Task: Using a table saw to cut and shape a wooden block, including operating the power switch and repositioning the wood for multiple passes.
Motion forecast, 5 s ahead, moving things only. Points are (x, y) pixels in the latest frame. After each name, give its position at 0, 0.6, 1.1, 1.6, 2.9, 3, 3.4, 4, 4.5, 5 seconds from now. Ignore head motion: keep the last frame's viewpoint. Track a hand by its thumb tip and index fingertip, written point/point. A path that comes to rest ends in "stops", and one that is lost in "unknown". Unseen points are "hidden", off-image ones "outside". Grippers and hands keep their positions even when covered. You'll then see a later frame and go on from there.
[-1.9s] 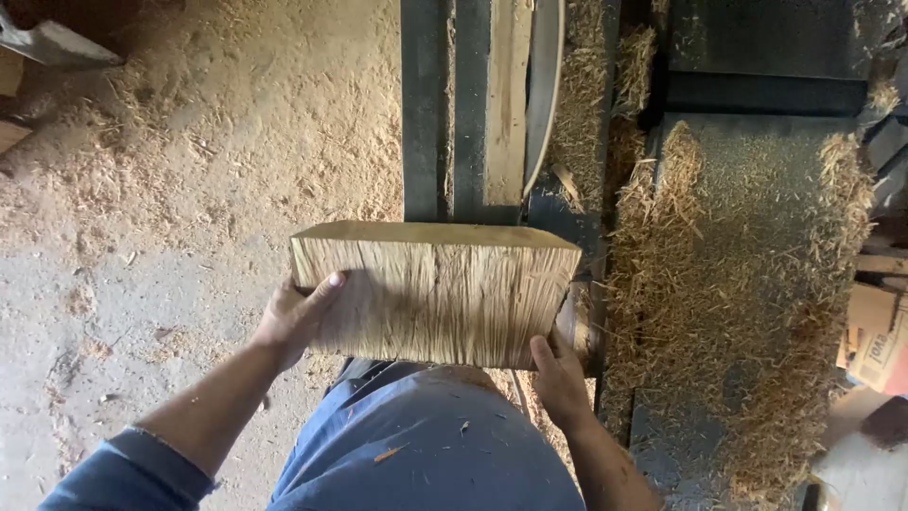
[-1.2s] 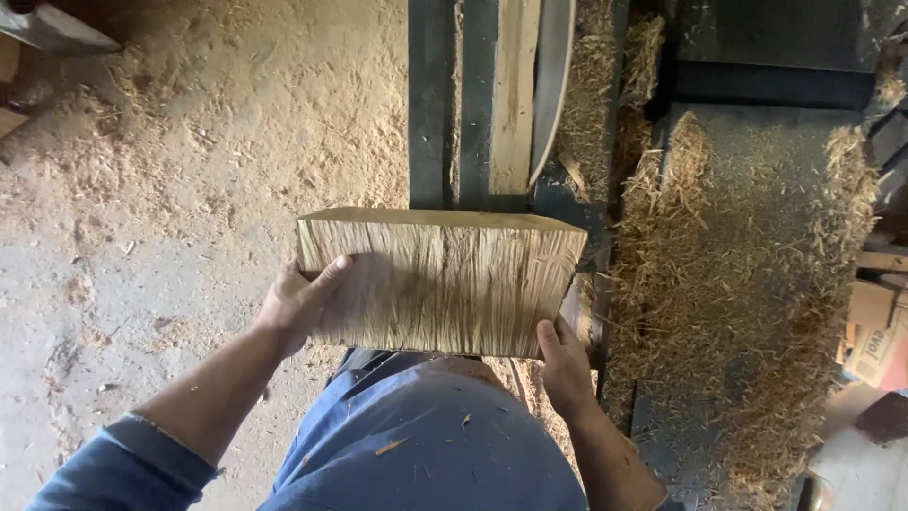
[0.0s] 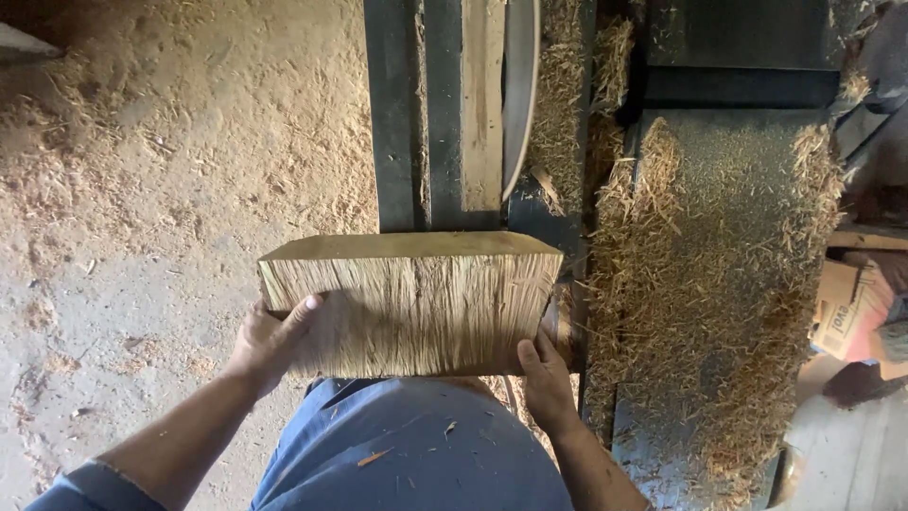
large wooden block: (411, 308) (413, 337) (423, 367) (418, 375) (423, 314) (425, 317) (424, 302) (425, 292) (433, 301) (430, 300)
left hand: (317, 307)/(302, 312) (271, 364)/(286, 272) (284, 355)/(253, 306) (316, 406)/(264, 355) (322, 339)/(270, 293) (325, 340)/(272, 294) (325, 329)/(273, 285) (327, 326)/(277, 277) (473, 376)/(474, 302) (478, 364)/(479, 304)
right hand: (524, 340)/(516, 317) (555, 390)/(539, 351) (584, 435)/(552, 397) (528, 448)/(535, 396) (532, 381)/(557, 325) (532, 381)/(558, 323) (530, 368)/(554, 314) (531, 364)/(554, 305) (535, 381)/(556, 314) (566, 310)/(568, 273)

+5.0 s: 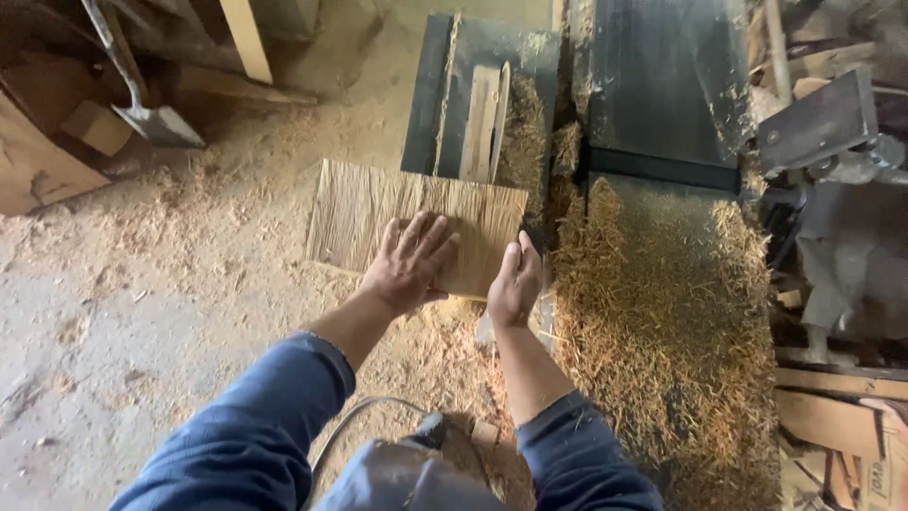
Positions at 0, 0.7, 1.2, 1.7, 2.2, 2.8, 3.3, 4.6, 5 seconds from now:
large wooden block: (416, 227) (414, 227) (416, 220) (418, 211) (419, 196) (421, 179) (423, 169) (427, 148) (427, 141)
left hand: (445, 299)/(452, 242) (438, 297)/(455, 239) (440, 290)/(457, 231) (444, 277)/(459, 220) (442, 263)/(459, 209) (444, 249)/(459, 192) (444, 237)/(461, 180) (451, 215)/(466, 157) (451, 207)/(467, 148)
right hand: (515, 245)/(522, 232) (514, 246)/(522, 231) (516, 241)/(522, 225) (517, 228)/(523, 213) (520, 216)/(523, 202) (523, 198)/(525, 185) (524, 190)/(526, 176) (521, 165)/(529, 153) (521, 158)/(531, 148)

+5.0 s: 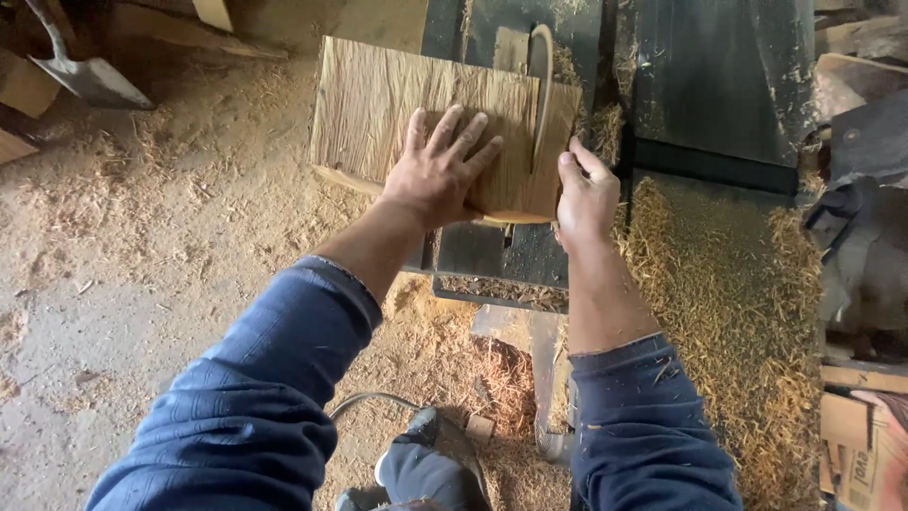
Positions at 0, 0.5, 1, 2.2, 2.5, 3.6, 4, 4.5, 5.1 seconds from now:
large wooden block: (443, 131) (443, 118) (446, 107) (434, 90) (432, 87) (426, 65) (419, 65) (420, 53) (378, 150)
narrow wooden offcut: hidden hidden hidden (560, 114) (562, 108) (553, 154) (513, 214) (495, 227) (492, 261)
left hand: (474, 221)/(498, 144) (471, 211)/(498, 133) (474, 200)/(501, 123) (483, 184)/(505, 106) (483, 183)/(504, 104) (477, 170)/(499, 89) (470, 116)/(478, 85) (470, 79)/outside (418, 169)/(430, 78)
right hand: (564, 156)/(576, 142) (566, 145)/(579, 130) (568, 137)/(582, 121) (569, 112)/(581, 101) (569, 108)/(583, 97) (517, 227)/(563, 222) (509, 325)/(551, 316) (486, 347)/(524, 330) (482, 372)/(513, 350)

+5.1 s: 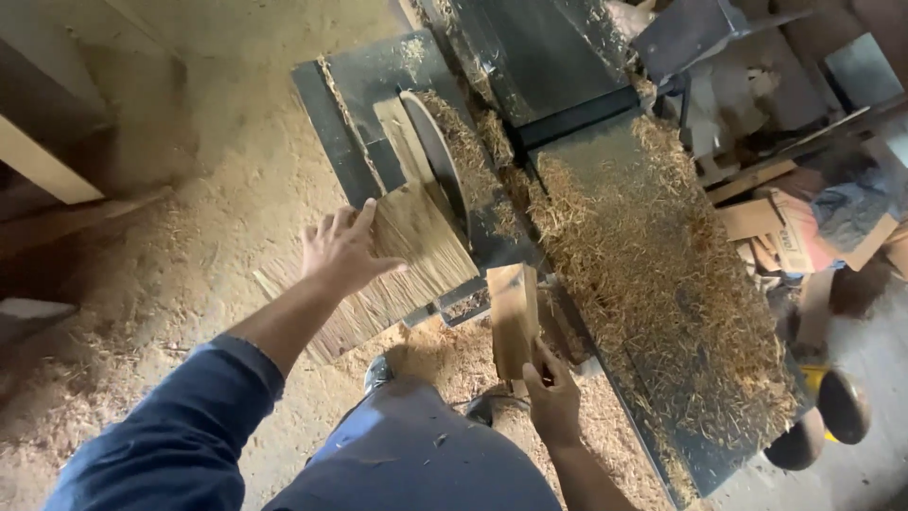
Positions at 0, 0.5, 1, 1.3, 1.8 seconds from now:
large wooden block: (372, 270) (372, 286) (388, 314) (402, 288) (376, 265)
narrow wooden offcut: (514, 321) (498, 357) (665, 376) (676, 389) (573, 325)
left hand: (407, 266)/(373, 197) (367, 259)/(352, 248) (346, 301)/(332, 320) (354, 289)/(357, 322) (222, 309)/(237, 328)
right hand: (527, 368)/(535, 340) (513, 395)/(520, 371) (672, 391)/(677, 375) (631, 410)/(641, 398) (247, 378)/(258, 369)

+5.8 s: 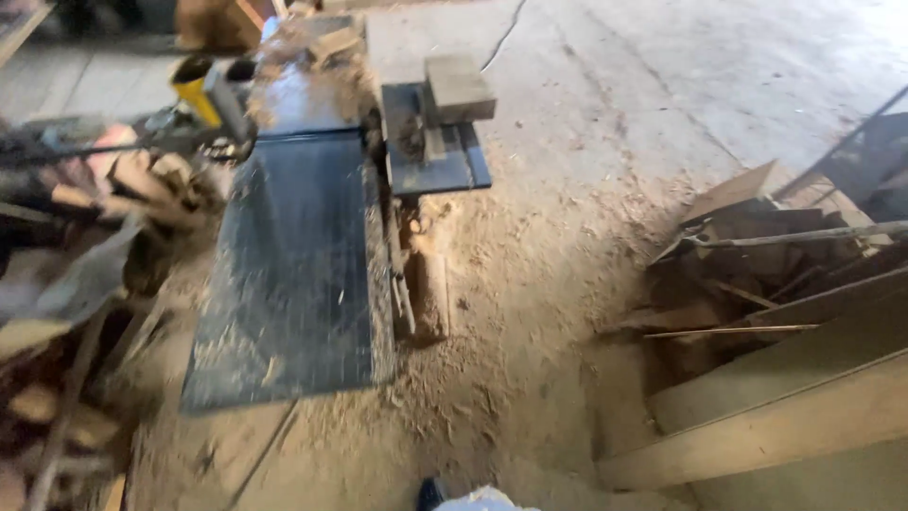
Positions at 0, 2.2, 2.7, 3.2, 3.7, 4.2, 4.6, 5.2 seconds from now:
large wooden block: (458, 88) (458, 88) (460, 79) (438, 31) outside outside outside outside

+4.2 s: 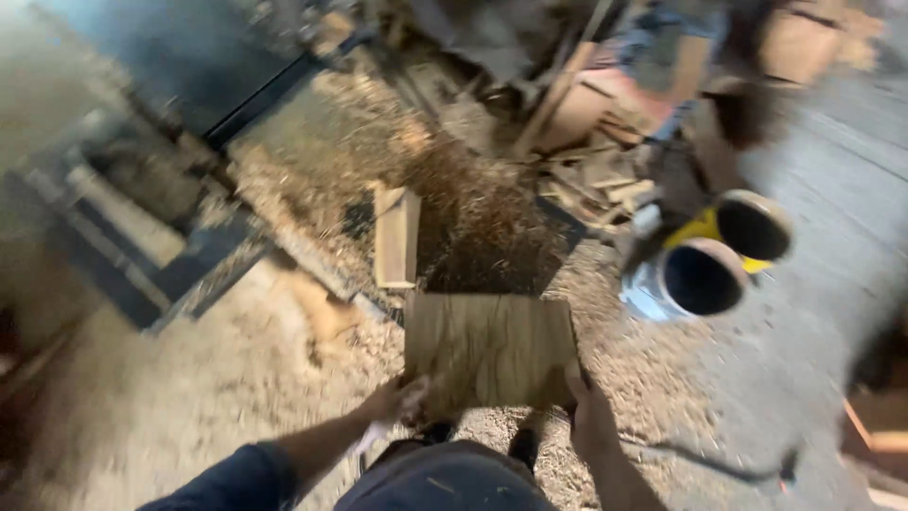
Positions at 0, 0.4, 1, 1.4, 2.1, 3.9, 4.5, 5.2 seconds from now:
large wooden block: (490, 351) (501, 325) (490, 324) stops
narrow wooden offcut: (396, 237) (396, 237) (390, 228) (411, 201) (674, 414) hidden hidden hidden
left hand: (426, 378)/(432, 385) (443, 367)/(421, 371) (404, 270)/(378, 233) (430, 229)/(413, 216) (653, 382)/(643, 346) (435, 245)/(436, 239) outside outside
right hand: (569, 363)/(563, 362) (616, 308)/(591, 302) (633, 467)/(629, 458) (642, 387)/(637, 377) (715, 395)/(703, 398) unknown

